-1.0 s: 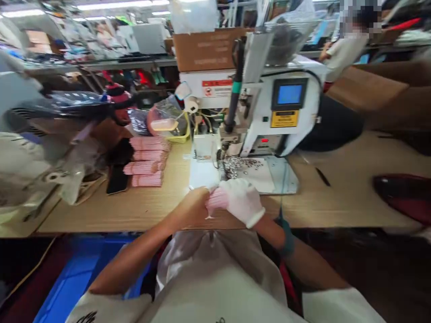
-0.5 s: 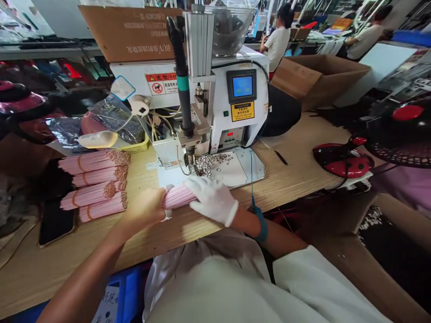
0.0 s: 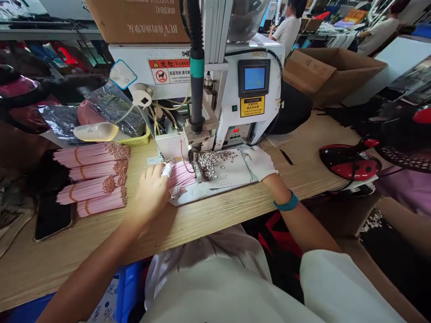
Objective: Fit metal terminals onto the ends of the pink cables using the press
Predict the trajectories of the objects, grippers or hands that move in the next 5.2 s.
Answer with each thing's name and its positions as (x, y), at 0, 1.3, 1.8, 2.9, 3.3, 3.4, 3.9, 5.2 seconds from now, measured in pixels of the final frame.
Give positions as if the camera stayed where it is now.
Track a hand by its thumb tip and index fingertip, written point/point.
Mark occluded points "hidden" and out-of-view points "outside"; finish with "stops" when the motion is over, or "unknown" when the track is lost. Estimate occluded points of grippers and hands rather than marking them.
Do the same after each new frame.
bundle of pink cables: (178, 175) (181, 177) (180, 182) stops
left hand: (178, 182)/(173, 167) (192, 188)/(190, 175) (188, 191)/(191, 177) (186, 177)/(187, 178) (192, 176)/(186, 180) (190, 176)/(184, 180) (189, 175)/(186, 177) (192, 174)/(191, 175)
right hand: (238, 153)/(241, 145) (214, 162)/(215, 154) (213, 170)/(210, 170) (206, 169)/(205, 169) (199, 168)/(200, 164) stops

